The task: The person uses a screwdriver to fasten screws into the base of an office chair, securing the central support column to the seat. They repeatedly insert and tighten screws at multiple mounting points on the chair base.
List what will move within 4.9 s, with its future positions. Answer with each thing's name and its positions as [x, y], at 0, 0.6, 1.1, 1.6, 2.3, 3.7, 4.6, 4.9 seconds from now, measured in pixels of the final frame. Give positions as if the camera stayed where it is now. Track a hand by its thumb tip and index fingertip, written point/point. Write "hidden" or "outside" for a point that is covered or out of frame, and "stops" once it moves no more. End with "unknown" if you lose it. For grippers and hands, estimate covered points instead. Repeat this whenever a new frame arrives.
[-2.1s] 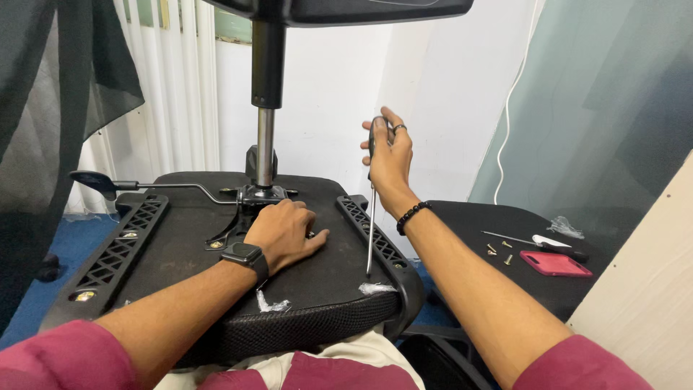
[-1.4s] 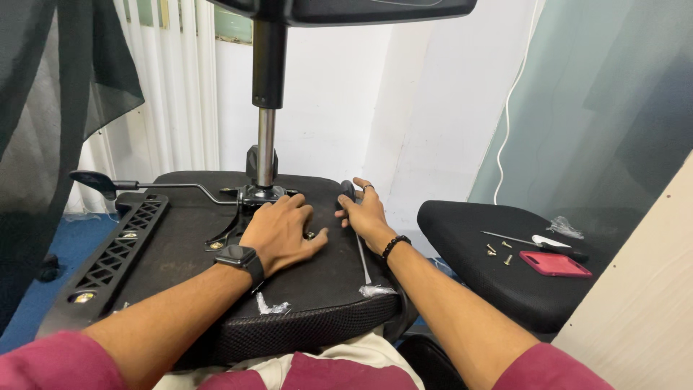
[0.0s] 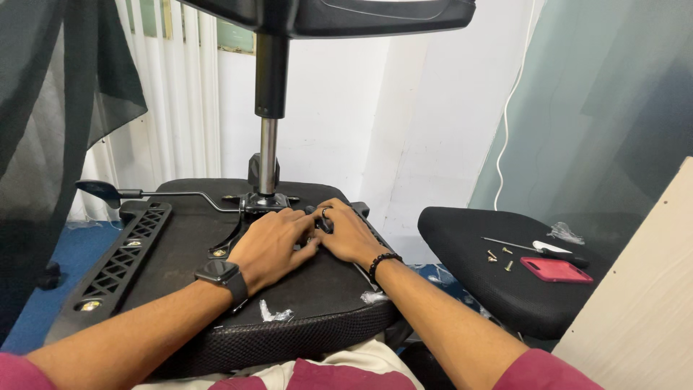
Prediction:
brass screw with washer: hidden [298, 236] [304, 240] [309, 237] [312, 235] [321, 235] [466, 226] [464, 234]
right hand: [315, 234]/[314, 222] [311, 252]/[304, 235] [324, 249]/[318, 244] [325, 247]/[325, 240] [320, 239]/[320, 234] [325, 236]/[322, 233] [466, 233]/[475, 227] [479, 243]/[492, 241]

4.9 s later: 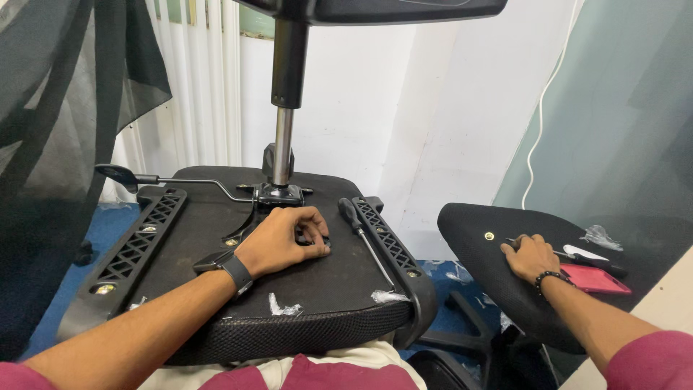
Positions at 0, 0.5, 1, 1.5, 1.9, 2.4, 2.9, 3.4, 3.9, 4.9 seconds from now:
large black-handled screwdriver: [361, 232] [361, 232] [361, 232] [361, 232] [362, 227] [362, 213] [262, 145] [242, 149] [238, 151] [235, 148]
bunch of small screws: hidden [531, 261] [546, 280] stops
left hand: [326, 251]/[322, 239] [328, 252]/[324, 245] [328, 250]/[322, 246] [310, 233]/[304, 228] [250, 213]/[242, 208] [237, 210]/[243, 216] [235, 210]/[249, 199] [243, 221]/[241, 209] [245, 223]/[238, 216] [244, 221]/[234, 217]
right hand: [502, 246]/[516, 244] [523, 260]/[527, 261] [467, 218]/[472, 221] [346, 251]/[360, 237] [350, 244]/[369, 228] [345, 202]/[358, 210] [260, 132]/[292, 61] [247, 129]/[264, 52] [225, 103]/[247, 53] [231, 81]/[231, 52]

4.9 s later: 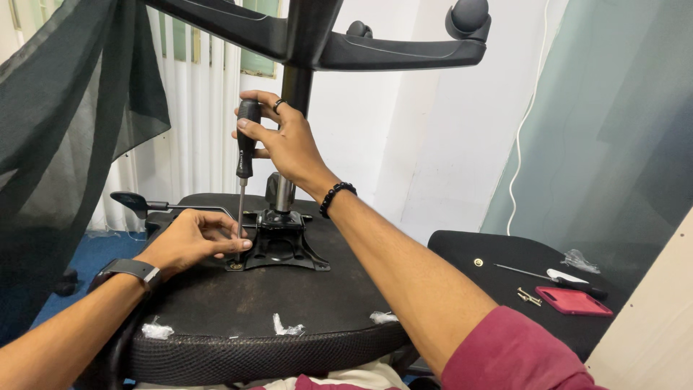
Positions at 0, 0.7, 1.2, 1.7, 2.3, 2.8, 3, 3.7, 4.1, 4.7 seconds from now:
right hand: [242, 120]/[242, 96] [234, 106]/[232, 96] [229, 118]/[248, 107] [233, 114]/[242, 105] [236, 110]/[240, 100] [243, 107]/[243, 97] [232, 112]/[244, 103] [238, 108]/[245, 98] [240, 111]/[247, 101] [232, 125]/[247, 98]

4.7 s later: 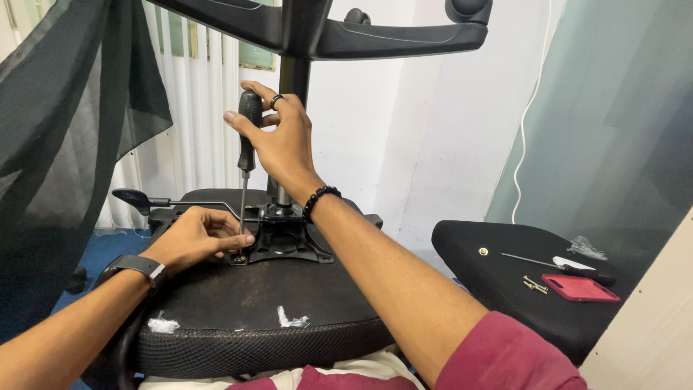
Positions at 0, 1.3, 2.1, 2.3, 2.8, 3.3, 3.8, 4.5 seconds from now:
large black-handled screwdriver: [246, 172] [247, 159] [30, 273] [22, 266] hidden hidden hidden hidden
left hand: [250, 241]/[242, 244] [244, 229]/[238, 236] [209, 187]/[228, 216] [226, 192]/[232, 225] stops
right hand: [231, 118]/[245, 90] [251, 97]/[261, 69] [111, 202]/[84, 237] [65, 221]/[35, 252] [48, 281]/[10, 286] [54, 281]/[29, 294] [53, 276]/[30, 289] [57, 274]/[35, 289]

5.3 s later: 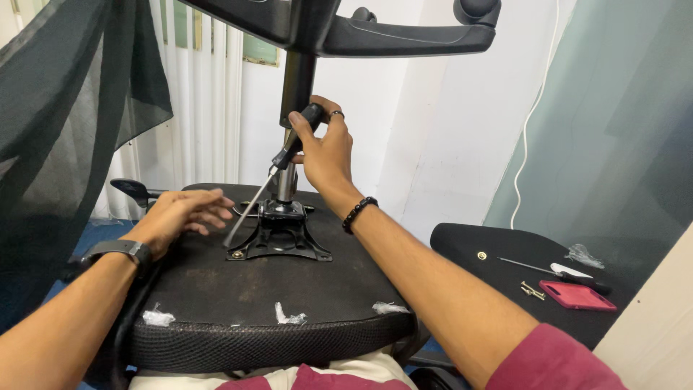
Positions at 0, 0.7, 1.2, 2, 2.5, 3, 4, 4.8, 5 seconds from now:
large black-handled screwdriver: [276, 168] [252, 163] [252, 164] [250, 165] [250, 165] [359, 193] [340, 228] [335, 229] [333, 230]
left hand: [215, 195]/[225, 207] [250, 233]/[248, 231] [248, 235]/[246, 231] [241, 253]/[236, 251] [235, 256]/[236, 253] [246, 251]/[228, 248] [249, 254]/[236, 247] [244, 252]/[225, 254] [243, 233]/[237, 242]
right hand: [292, 115]/[310, 101] [257, 105]/[253, 74] [259, 104]/[253, 76] [246, 104]/[248, 84] [247, 107]/[250, 79] [345, 133]/[348, 117] [335, 228]/[339, 220] [328, 235]/[330, 227] [327, 235]/[329, 226]

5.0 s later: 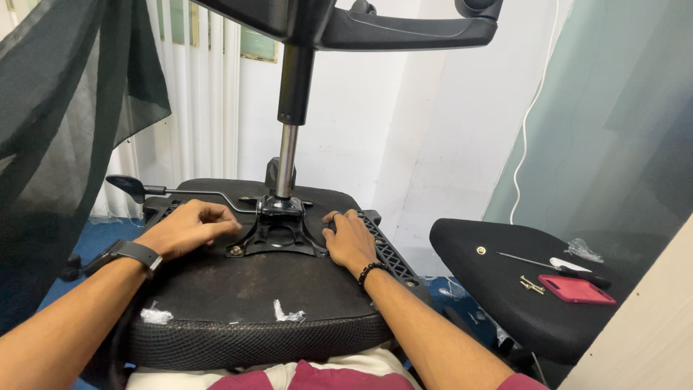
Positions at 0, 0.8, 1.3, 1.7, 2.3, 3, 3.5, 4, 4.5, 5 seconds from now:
large black-handled screwdriver: [331, 225] [332, 224] [332, 224] [331, 224] [318, 171] [252, 157] [243, 159] [249, 160] [244, 161] [240, 160]
left hand: [240, 229]/[235, 238] [247, 249]/[231, 241] [233, 253]/[231, 251] [235, 245]/[234, 245] [231, 223]/[244, 231] [236, 232]/[241, 228] [234, 232]/[239, 232] [239, 227]/[245, 221] [244, 232]/[234, 233] [245, 224]/[237, 220]
right hand: [325, 231]/[327, 222] [325, 230]/[327, 221] [325, 230]/[327, 221] [324, 230]/[327, 221] [311, 114]/[331, 98] [252, 97]/[265, 71] [230, 92]/[246, 66] [250, 89]/[254, 71] [216, 125]/[262, 67] [221, 111]/[244, 76]

